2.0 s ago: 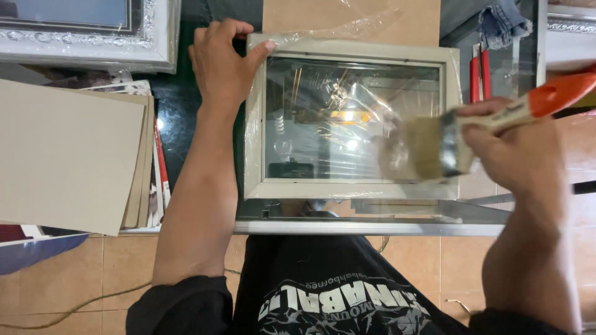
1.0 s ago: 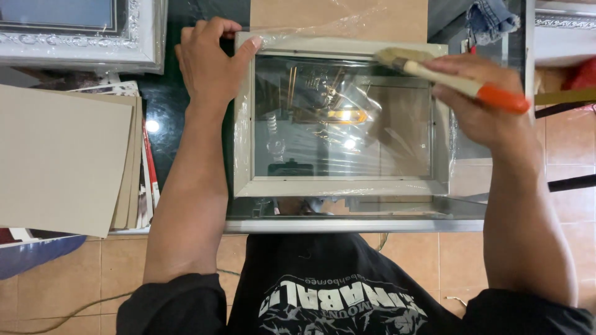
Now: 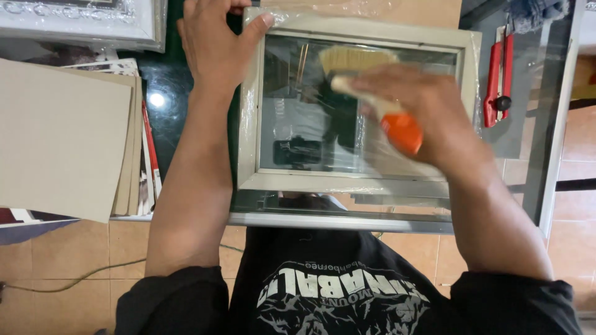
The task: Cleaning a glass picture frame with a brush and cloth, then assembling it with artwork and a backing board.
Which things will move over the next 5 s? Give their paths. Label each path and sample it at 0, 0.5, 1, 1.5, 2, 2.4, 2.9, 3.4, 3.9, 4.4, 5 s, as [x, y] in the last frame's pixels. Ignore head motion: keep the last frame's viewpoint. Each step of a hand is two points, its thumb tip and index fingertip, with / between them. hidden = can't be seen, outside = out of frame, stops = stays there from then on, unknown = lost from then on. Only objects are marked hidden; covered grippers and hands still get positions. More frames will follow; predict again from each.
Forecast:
paintbrush with orange-tipped handle: [371, 97] [309, 104] [571, 139] [545, 139] stops
blue denim cloth: [538, 12] [538, 12] [538, 12] [538, 12] outside [452, 66] [304, 45] [330, 51] [343, 94] [266, 89] [368, 128]
left hand: [269, 20]/[245, 7] [273, 21]/[244, 10] [270, 19]/[251, 3] [275, 13]/outside [273, 15]/[250, 1] [272, 15]/[251, 1] [276, 15]/[251, 0] [263, 4]/[248, 1] [257, 7]/[244, 1] [265, 12]/outside [266, 13]/outside
right hand: [367, 103]/[348, 85] [312, 111]/[284, 98] [588, 123]/[591, 105] [572, 60]/[589, 45] outside [449, 78]/[465, 63] [311, 57]/[322, 36] [334, 64]/[348, 42] [346, 105]/[359, 87] [280, 101]/[287, 87] [371, 137]/[380, 125]

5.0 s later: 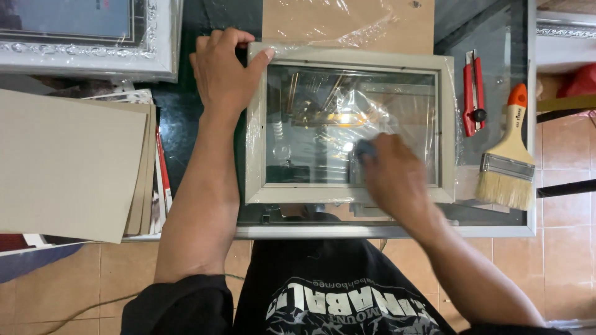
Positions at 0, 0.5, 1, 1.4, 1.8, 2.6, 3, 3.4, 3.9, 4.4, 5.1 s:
blue denim cloth: [364, 150] [425, 141] [361, 119] [331, 88] [273, 162] [425, 93] [416, 182] [276, 171] [385, 160] [397, 151] [401, 129]
right hand: [366, 158]/[374, 147] [422, 143]/[436, 138] [359, 126]/[371, 115] [337, 97]/[347, 84] [283, 173]/[281, 159] [422, 96]/[428, 82] [430, 184]/[417, 169] [297, 179]/[279, 164] [393, 164]/[386, 151] [407, 158]/[398, 143] [409, 134]/[405, 120]

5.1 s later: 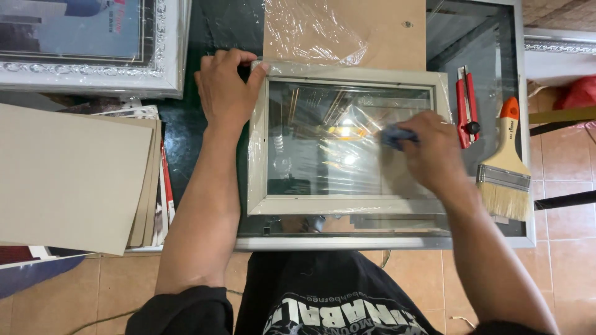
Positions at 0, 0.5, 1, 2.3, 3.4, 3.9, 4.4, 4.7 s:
blue denim cloth: [398, 137] [290, 141] [318, 140] [319, 106] [281, 132] [277, 112] [419, 101] [417, 138]
right hand: [406, 142]/[401, 129] [307, 144]/[291, 134] [336, 144]/[322, 132] [302, 136]/[322, 92] [292, 151]/[273, 127] [276, 135]/[273, 102] [420, 115]/[428, 91] [417, 150]/[424, 132]

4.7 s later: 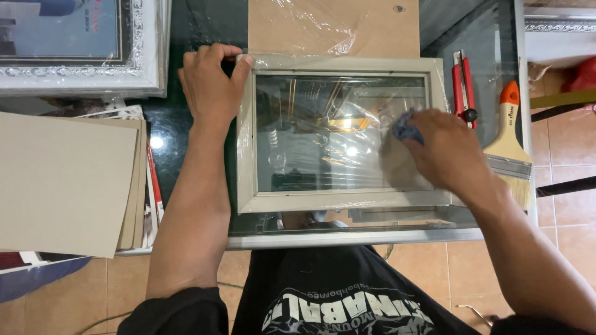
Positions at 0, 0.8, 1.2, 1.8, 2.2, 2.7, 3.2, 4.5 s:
blue denim cloth: [407, 128] [278, 166] [383, 144] [332, 110] [392, 97] [264, 105] [373, 92] [310, 177]
right hand: [406, 141]/[414, 121] [286, 181]/[288, 166] [377, 153]/[391, 136] [334, 113]/[337, 80] [397, 106]/[399, 84] [277, 105]/[265, 93] [375, 94]/[379, 81] [334, 181]/[307, 164]

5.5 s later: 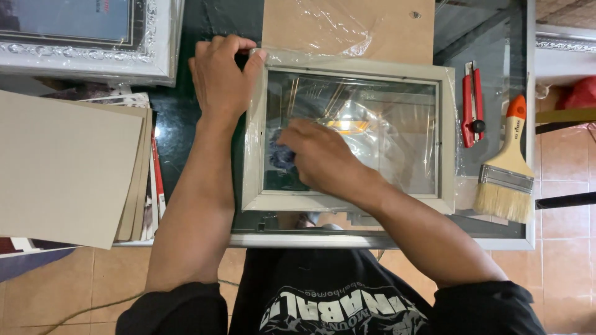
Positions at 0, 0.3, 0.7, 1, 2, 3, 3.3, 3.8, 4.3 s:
blue denim cloth: [282, 155] [434, 150] [275, 128] [422, 130] [321, 105] [287, 92] [411, 96] [425, 177] [310, 153]
right hand: [304, 154]/[282, 143] [446, 154]/[434, 140] [308, 130]/[290, 122] [431, 139]/[417, 122] [342, 109]/[329, 93] [312, 96]/[288, 77] [431, 101]/[409, 86] [447, 186]/[423, 165] [336, 161]/[314, 144]

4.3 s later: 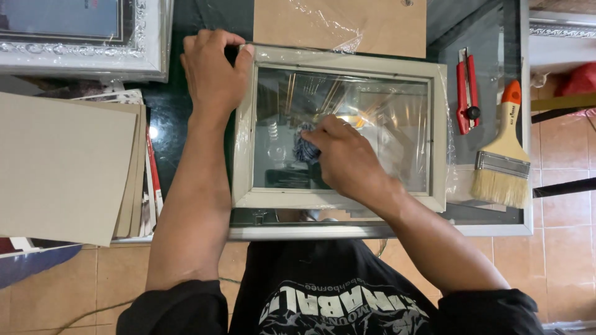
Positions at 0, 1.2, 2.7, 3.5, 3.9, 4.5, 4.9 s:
blue denim cloth: [306, 146] [373, 84] [420, 97] [337, 129] [366, 117] [401, 91] [317, 97]
right hand: [333, 154]/[310, 138] [376, 91]/[389, 84] [418, 101]/[431, 96] [357, 131]/[337, 116] [381, 124]/[368, 108] [419, 97]/[401, 82] [330, 103]/[324, 87]

